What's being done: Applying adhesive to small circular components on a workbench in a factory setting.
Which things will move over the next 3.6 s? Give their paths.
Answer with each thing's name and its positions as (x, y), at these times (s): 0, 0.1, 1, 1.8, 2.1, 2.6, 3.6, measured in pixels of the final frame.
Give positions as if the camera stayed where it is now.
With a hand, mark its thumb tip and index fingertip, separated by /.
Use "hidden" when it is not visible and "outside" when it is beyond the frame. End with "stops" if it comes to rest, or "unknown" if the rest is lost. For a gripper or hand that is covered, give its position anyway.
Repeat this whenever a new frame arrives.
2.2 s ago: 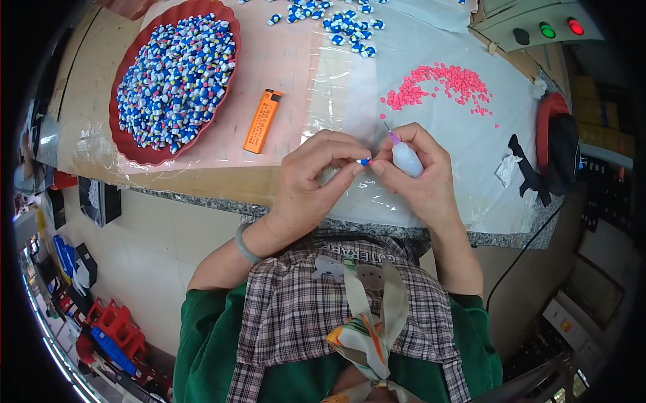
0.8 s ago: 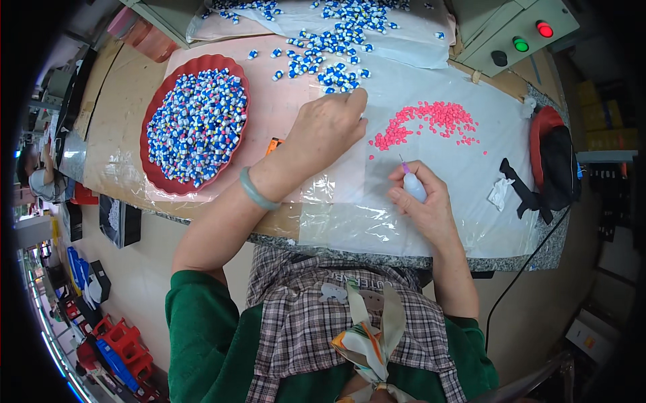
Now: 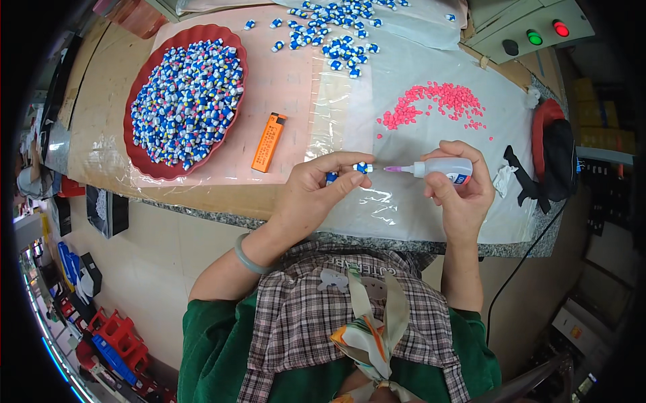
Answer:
small glue bottle with purple nozzle: (442, 169) (440, 174) (428, 187) (414, 148) (396, 142) (420, 150) (407, 170)
tiny blue and white figurine: (331, 177) (332, 179) (336, 182) (320, 187) (323, 189) (321, 186) hidden
tiny blue and white figurine: (362, 167) (364, 169) (367, 173) (352, 178) (355, 179) (354, 177) (366, 178)
left hand: (362, 176)/(370, 160) (362, 178)/(370, 160) (365, 183)/(373, 164) (349, 188)/(357, 168) (353, 190)/(361, 170) (351, 189)/(360, 169) (365, 185)/(372, 167)
right hand: (430, 169)/(442, 142) (434, 171)/(445, 141) (409, 191)/(435, 154) (399, 147)/(406, 129) (391, 145)/(385, 128) (392, 157)/(397, 151) (374, 177)/(391, 161)

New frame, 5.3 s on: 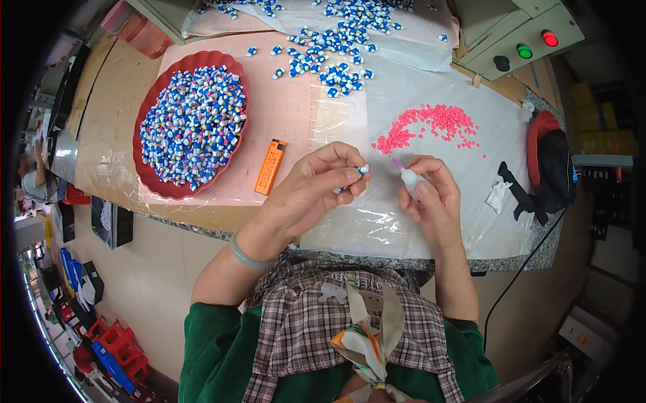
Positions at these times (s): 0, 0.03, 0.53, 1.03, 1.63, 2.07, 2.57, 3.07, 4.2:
small glue bottle with purple nozzle: (415, 182) (419, 183) (438, 190) (429, 205) (419, 209) (446, 194) (418, 162) (418, 164) (412, 188)
tiny blue and white figurine: (362, 170) (361, 170) (365, 190) stops
left hand: (356, 162)/(365, 158) (357, 165)/(365, 159) (360, 194)/(372, 180) (364, 199)/(371, 183) stops
right hand: (420, 181)/(417, 167) (422, 180)/(419, 167) (443, 186)/(447, 156) (427, 210)/(445, 171) (409, 215)/(432, 179) (435, 196)/(451, 168) (404, 161)/(410, 148) (406, 165)/(410, 153) (384, 195)/(391, 189)

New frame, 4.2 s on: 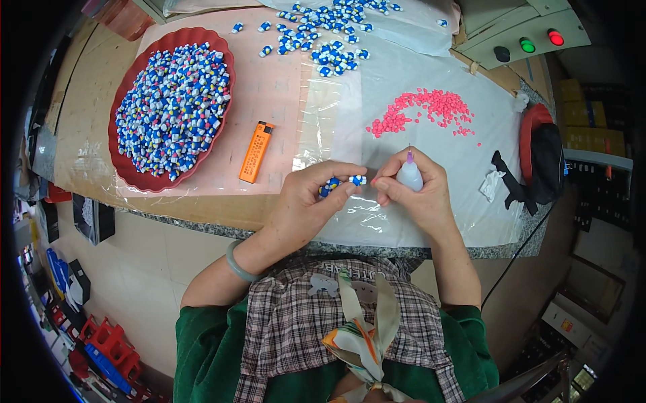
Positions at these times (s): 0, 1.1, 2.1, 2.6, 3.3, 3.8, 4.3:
small glue bottle with purple nozzle: (410, 175) (408, 172) (412, 173) (443, 171) (432, 193) (430, 193) (445, 154)
tiny blue and white figurine: hidden hidden (345, 109) (362, 173) (365, 180) stops
left hand: (353, 188)/(361, 171) (354, 173)/(365, 171) (341, 98)/(341, 100) (359, 178)/(365, 165) (364, 189)/(366, 174) (363, 189)/(366, 173) (359, 189)/(362, 176)
right hand: (379, 182)/(387, 175) (379, 177)/(388, 163) (407, 174)/(406, 158) (443, 169)/(447, 146) (432, 194)/(447, 158) (424, 195)/(444, 162) (428, 155)/(440, 141)

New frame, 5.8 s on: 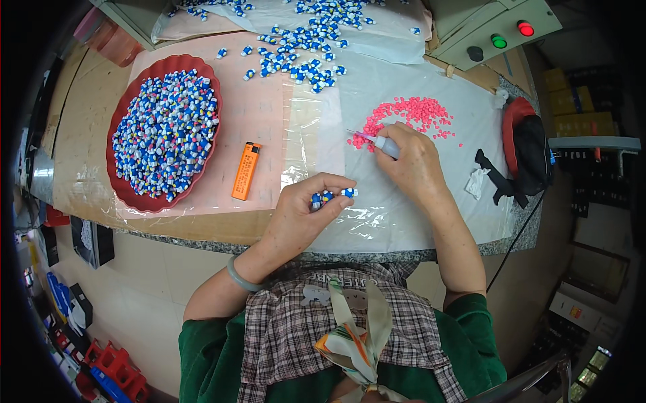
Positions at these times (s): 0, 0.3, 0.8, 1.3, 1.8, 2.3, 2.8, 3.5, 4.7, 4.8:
small glue bottle with purple nozzle: (387, 147) (383, 149) (399, 151) (407, 159) (398, 175) (400, 194) (399, 186) (396, 182) (407, 178) (408, 182)
tiny blue and white figurine: (349, 192) (346, 194) (346, 191) (349, 188) (363, 190) (365, 192) (364, 192) (359, 186) hidden hidden
left hand: (345, 201)/(349, 188) (342, 202)/(347, 188) (342, 199)/(347, 184) (345, 196)/(350, 181) (359, 196)/(364, 183) (352, 189)/(369, 183) (356, 193)/(369, 185) (354, 195)/(360, 177) (269, 112)/(279, 96) (311, 102)/(316, 92)
right hand: (384, 149)/(386, 137) (377, 151)/(382, 139) (385, 154)/(391, 148) (384, 167)/(389, 165) (376, 186)/(378, 183) (376, 191)/(377, 180) (374, 186)/(377, 181) (369, 189)/(372, 190) (384, 176)/(388, 178) (382, 180)/(388, 181)

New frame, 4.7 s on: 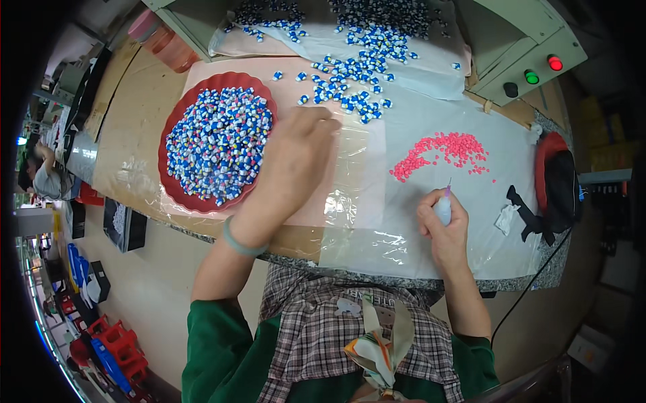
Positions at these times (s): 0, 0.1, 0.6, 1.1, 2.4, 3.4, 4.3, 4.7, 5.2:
small glue bottle with purple nozzle: (442, 210) (442, 213) (450, 208) (462, 207) (441, 229) (458, 175) (443, 212) (431, 224) (423, 227)
tiny blue and white figurine: hidden hidden hidden (387, 199) (389, 216) (389, 218) (391, 217) (393, 221) (393, 224)
left hand: (322, 138)/(332, 124) (360, 132)/(366, 123) (367, 126)/(375, 121) (384, 207)/(387, 194) (384, 222)/(389, 209) (382, 222)/(388, 212) (385, 224)/(391, 212) (388, 227)/(393, 213) (389, 228)/(394, 216)
right hand: (421, 206)/(425, 209) (419, 210)/(424, 212) (445, 209)/(445, 195) (452, 207)/(463, 196) (438, 231)/(451, 201) (445, 174)/(449, 162) (421, 214)/(420, 212) (407, 225)/(411, 212) (400, 227)/(409, 210)

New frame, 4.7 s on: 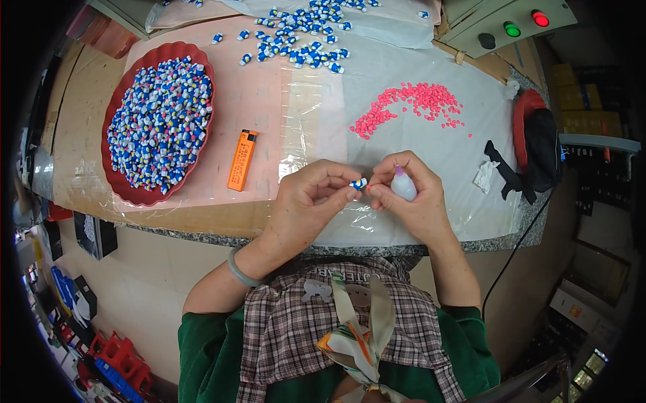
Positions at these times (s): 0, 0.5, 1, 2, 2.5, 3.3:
small glue bottle with purple nozzle: (403, 185) (394, 190) (395, 178) (417, 172) (420, 173) (431, 177)
tiny blue and white figurine: (358, 184) (358, 188) (363, 194) (319, 124) (318, 148) (315, 186)
left hand: (353, 192)/(358, 176) (354, 194)/(359, 179) (356, 199)/(361, 186) (327, 129)/(341, 125) (335, 84)/(331, 74) (343, 183)/(354, 168)
right hand: (375, 188)/(378, 173) (367, 191)/(376, 171) (368, 197)/(366, 169) (389, 173)/(395, 157) (391, 174)/(397, 161) (413, 179)/(431, 154)

